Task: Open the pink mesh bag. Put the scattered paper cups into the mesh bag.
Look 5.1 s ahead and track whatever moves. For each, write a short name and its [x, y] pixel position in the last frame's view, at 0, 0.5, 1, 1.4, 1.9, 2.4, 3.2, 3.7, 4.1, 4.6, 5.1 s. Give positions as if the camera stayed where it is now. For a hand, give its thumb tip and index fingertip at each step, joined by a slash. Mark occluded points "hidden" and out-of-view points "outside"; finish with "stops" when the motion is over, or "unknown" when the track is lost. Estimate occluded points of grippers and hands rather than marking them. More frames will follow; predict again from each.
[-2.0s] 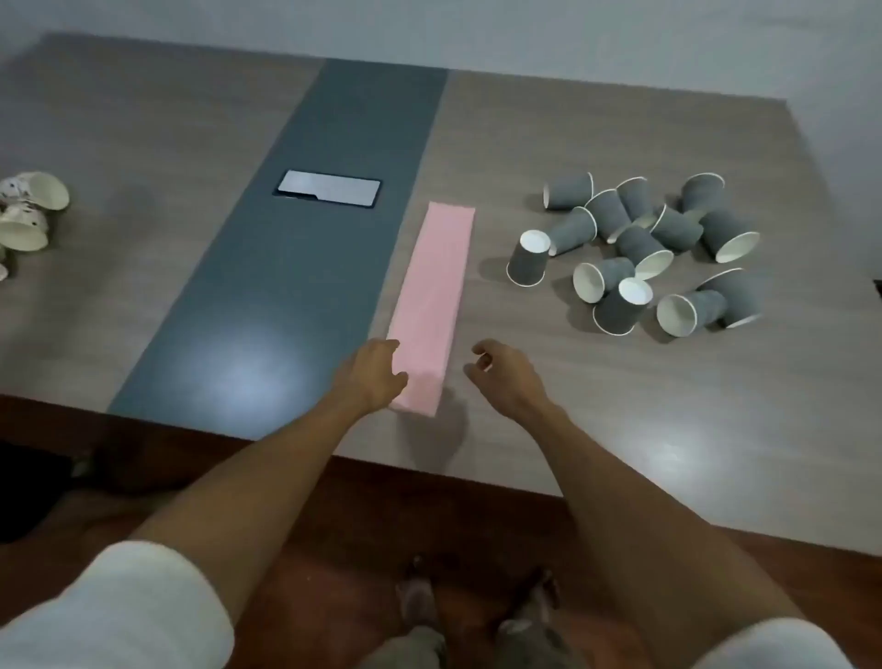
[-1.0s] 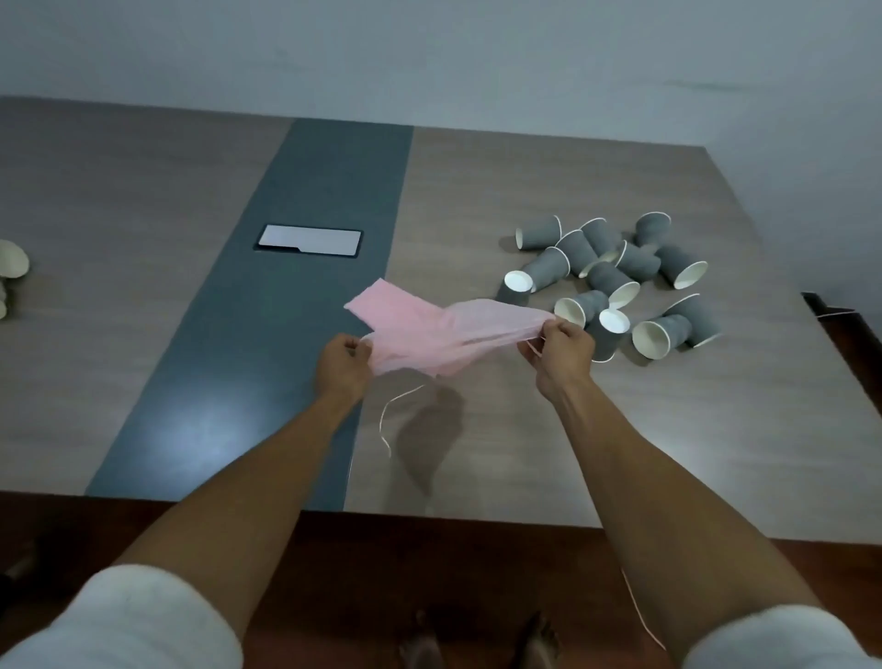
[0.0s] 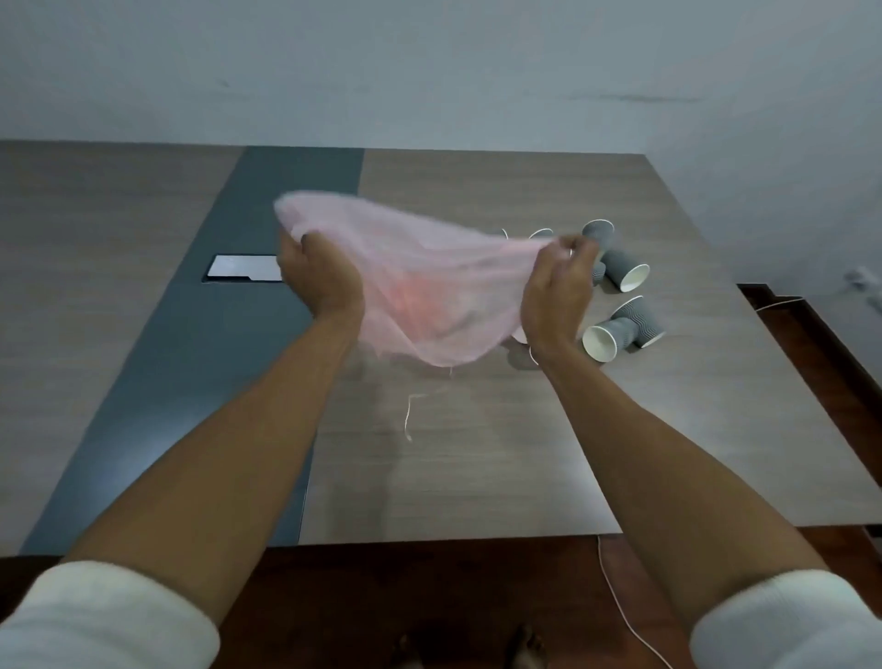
pink mesh bag: [425, 287] [407, 367] [413, 365] [424, 386] [432, 389] [410, 327] [393, 287] [391, 286] [417, 273] [421, 283] [422, 282]
gray paper cup: [464, 306] [464, 306] [464, 306] [464, 306] [464, 306] [464, 306] [464, 306] [456, 303] [415, 301] stops
gray paper cup: [498, 279] [498, 279] [498, 279] [498, 279] [498, 279] [498, 279] [498, 279] [498, 279] [498, 279] [492, 276] [437, 257]
left hand: [301, 236]/[304, 223] [334, 322]/[341, 340] [301, 342]/[322, 335] [316, 339]/[324, 369] [386, 329]/[393, 307] [356, 309]/[363, 289] [327, 295]/[321, 244] [357, 303]/[359, 246] [410, 282]/[399, 235] [391, 258]/[410, 228] [408, 258]/[411, 211]
right hand: [555, 245]/[559, 244] [496, 343]/[500, 354] [526, 373]/[517, 372] [541, 350]/[525, 346] [510, 313]/[519, 324] [486, 314]/[468, 311] [471, 274]/[471, 251] [445, 284]/[464, 288] [435, 278]/[438, 276] [503, 278]/[508, 275] [451, 275]/[444, 281]

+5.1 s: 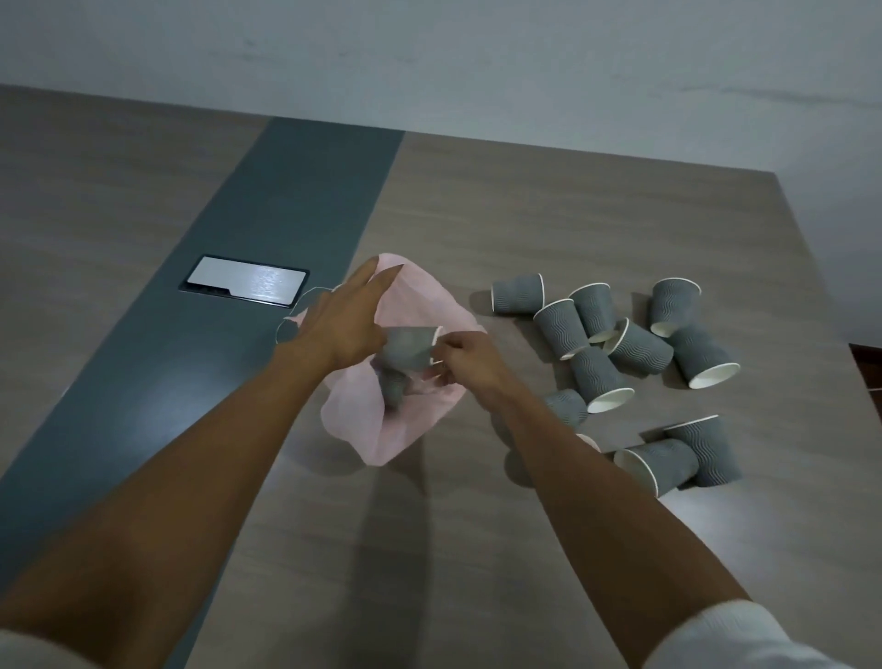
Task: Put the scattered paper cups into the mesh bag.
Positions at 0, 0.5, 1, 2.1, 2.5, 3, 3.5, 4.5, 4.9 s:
gray paper cup: [564, 408] [540, 423] [429, 334] [368, 338] stops
gray paper cup: [565, 470] [565, 470] [565, 470] [474, 381] [376, 349] [375, 402] stops
gray paper cup: [601, 379] [601, 379] [601, 379] [601, 379] [601, 379] [601, 379] [582, 380] [465, 360] [465, 360]
left hand: [379, 333]/[394, 267] [404, 339]/[411, 278] [360, 327]/[379, 281] [353, 316]/[374, 274] [351, 307]/[373, 264] [361, 320]/[383, 273] [359, 315]/[370, 268] [351, 320]/[359, 271] [330, 322]/[338, 276]
right hand: [440, 355]/[429, 362] [525, 427]/[533, 397] [456, 342]/[453, 334] [489, 357]/[508, 357] [416, 354]/[425, 355] [472, 362]/[463, 352] [581, 386]/[603, 371] [475, 368]/[479, 360] [453, 384]/[451, 389]

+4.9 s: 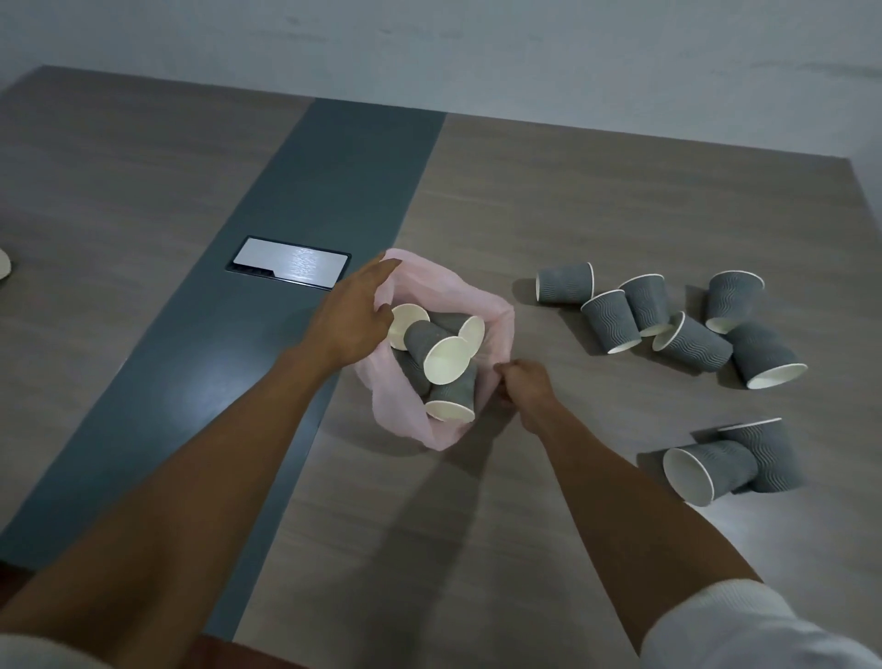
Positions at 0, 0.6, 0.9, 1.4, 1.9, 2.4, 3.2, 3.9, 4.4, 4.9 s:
pink mesh bag: [436, 350] [484, 299] [506, 340] [500, 364] [511, 355] [522, 347] [520, 339] [521, 326] [522, 330] [526, 335]
gray paper cup: [565, 284] [565, 284] [565, 284] [565, 284] [566, 275] [573, 297] [550, 324] stops
gray paper cup: [611, 321] [611, 321] [611, 321] [611, 321] [611, 321] [619, 324] [635, 329] [607, 286] stops
gray paper cup: [648, 303] [648, 303] [648, 303] [648, 303] [648, 303] [648, 303] [648, 303] [631, 309] [619, 313] [559, 331]
left hand: [382, 306]/[390, 259] [373, 288]/[393, 224] [425, 317]/[424, 274] [435, 296]/[423, 295] [456, 298]/[465, 270] [469, 281]/[489, 241] [473, 266]/[491, 222] [474, 240]/[493, 210] [483, 245]/[498, 212] [489, 249]/[500, 213]
right hand: [498, 373]/[496, 378] [595, 266]/[594, 276] [613, 337]/[614, 344] [603, 376]/[605, 372] [593, 274]/[585, 272] [601, 290]/[605, 288] [620, 310]/[606, 303] [645, 285]/[637, 275] [624, 295]/[631, 287] [597, 337]/[594, 326]

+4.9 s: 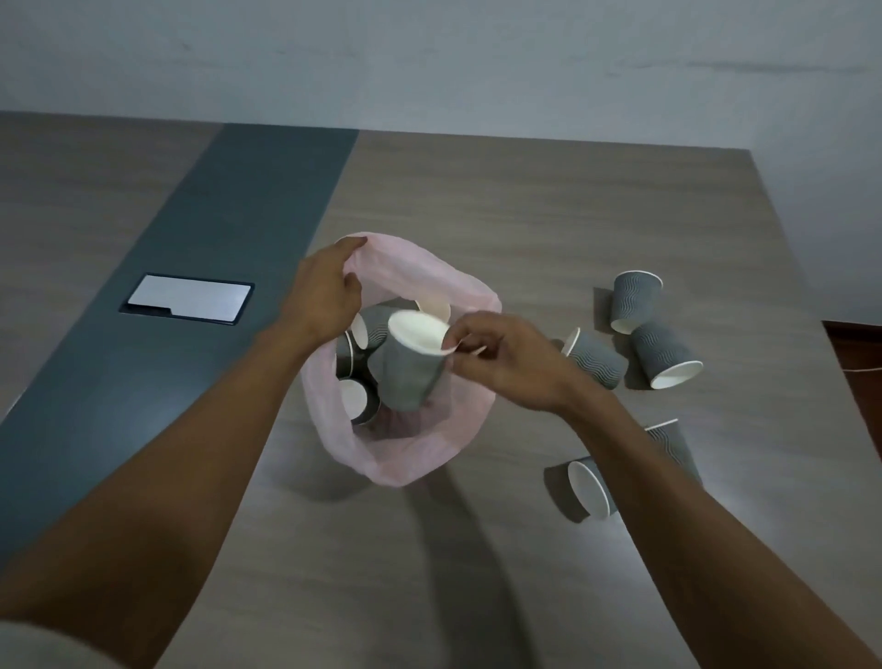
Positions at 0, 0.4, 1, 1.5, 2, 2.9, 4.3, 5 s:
pink mesh bag: [400, 361] [412, 361] [408, 358] [412, 357] [406, 359] [534, 367] [561, 367] [553, 361]
gray paper cup: [412, 359] [409, 426] [409, 426] [409, 426] [409, 426] hidden hidden hidden
gray paper cup: [594, 359] [594, 347] [451, 303] [360, 367] [360, 367] hidden hidden hidden
gray paper cup: [671, 450] [671, 450] [671, 450] [671, 450] [671, 450] [671, 450] [671, 450] [619, 316]
left hand: [345, 275]/[359, 237] [354, 277]/[367, 239] [346, 269]/[363, 235] [351, 259]/[377, 235] [323, 281]/[343, 239] [428, 343]/[430, 299] [470, 328]/[483, 288] [489, 288]/[500, 260]
right hand: [450, 361]/[447, 350] [570, 353]/[559, 317] [471, 302]/[488, 301] [487, 329]/[489, 314] [495, 392]/[487, 400] [677, 391]/[674, 399] [672, 380]/[678, 362] [688, 336]/[691, 325]

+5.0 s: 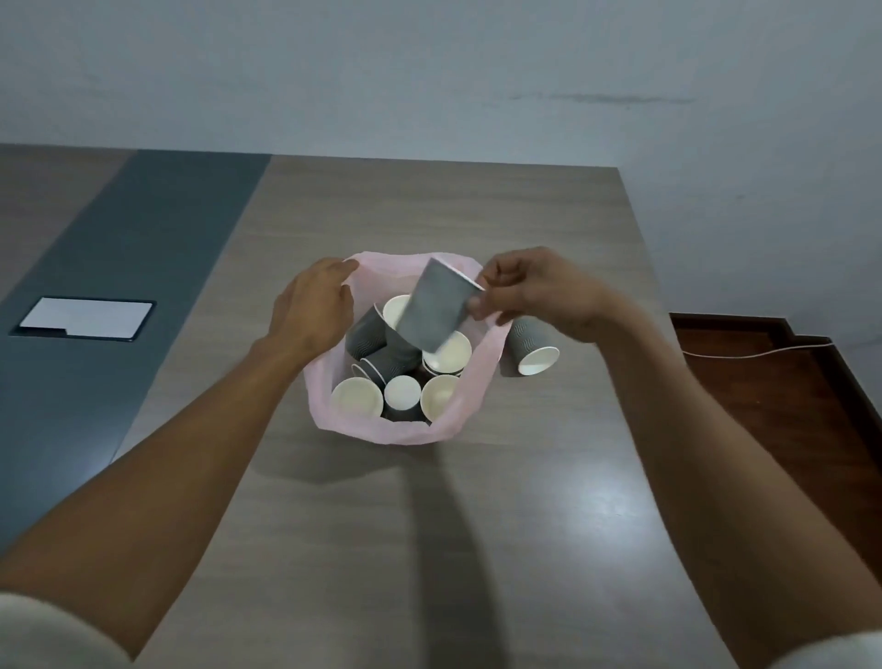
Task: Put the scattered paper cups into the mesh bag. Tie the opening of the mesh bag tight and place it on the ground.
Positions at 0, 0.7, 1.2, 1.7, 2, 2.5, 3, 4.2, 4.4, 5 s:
pink mesh bag: [404, 350] [407, 350] [415, 344] [408, 343] [399, 347] [394, 349] [392, 345] [404, 352] [399, 361] [356, 395]
gray paper cup: [438, 305] [429, 384] [429, 384] [429, 384] [429, 384] [429, 384] [429, 384] hidden hidden hidden
gray paper cup: [532, 346] [525, 347] [505, 245] [472, 280] [453, 312] [453, 312] [453, 312] [453, 312] [453, 312] hidden
gray paper cup: [510, 298] [510, 298] [510, 298] [510, 298] [510, 298] [459, 236] [354, 324] hidden hidden hidden
left hand: [336, 288]/[351, 264] [373, 275]/[374, 241] [413, 249]/[416, 248] [396, 234]/[400, 236] [368, 237]/[370, 235] [345, 251]/[351, 260] [354, 244]/[355, 253] [241, 269]/[234, 278] [223, 269]/[225, 273] [208, 315]/[213, 313]
right hand: [475, 315]/[483, 307] [513, 338]/[541, 321] [517, 258]/[542, 223] [459, 298]/[466, 250] [501, 269]/[510, 248] [478, 239]/[480, 245] [469, 278]/[478, 258] [565, 316]/[568, 314] [602, 318]/[594, 321] [505, 365]/[532, 373]

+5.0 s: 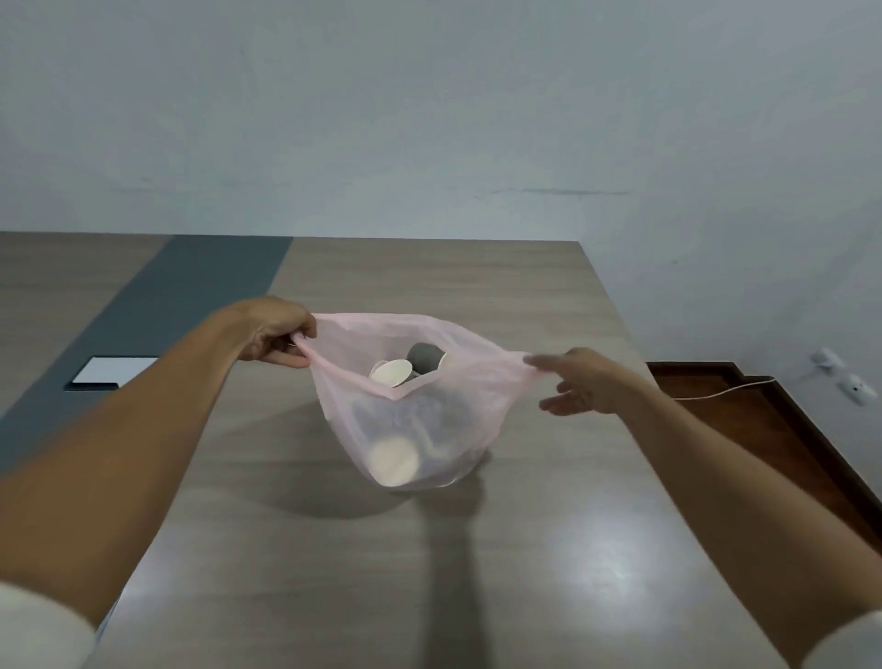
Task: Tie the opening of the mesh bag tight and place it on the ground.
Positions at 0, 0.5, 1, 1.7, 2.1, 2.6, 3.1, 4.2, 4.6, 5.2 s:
pink mesh bag: [418, 397] [442, 364] [449, 383] [454, 388] [457, 396] [453, 404] [450, 418] [449, 431] stops
left hand: [306, 339]/[309, 338] [296, 305]/[290, 303] [306, 314]/[321, 305] [318, 318]/[321, 327] [457, 339]/[452, 314] [433, 322]/[425, 344] [436, 367]/[430, 390] [443, 403]/[435, 419] [459, 407]/[440, 420] [453, 408]/[440, 415]
right hand: [528, 367]/[547, 377] [593, 271]/[597, 263] [603, 314]/[596, 316] [603, 314]/[600, 334] [602, 313]/[596, 332] [479, 360]/[475, 345] [473, 389]/[476, 386] [487, 418]/[487, 422] [469, 402]/[473, 411] [516, 409]/[510, 396]

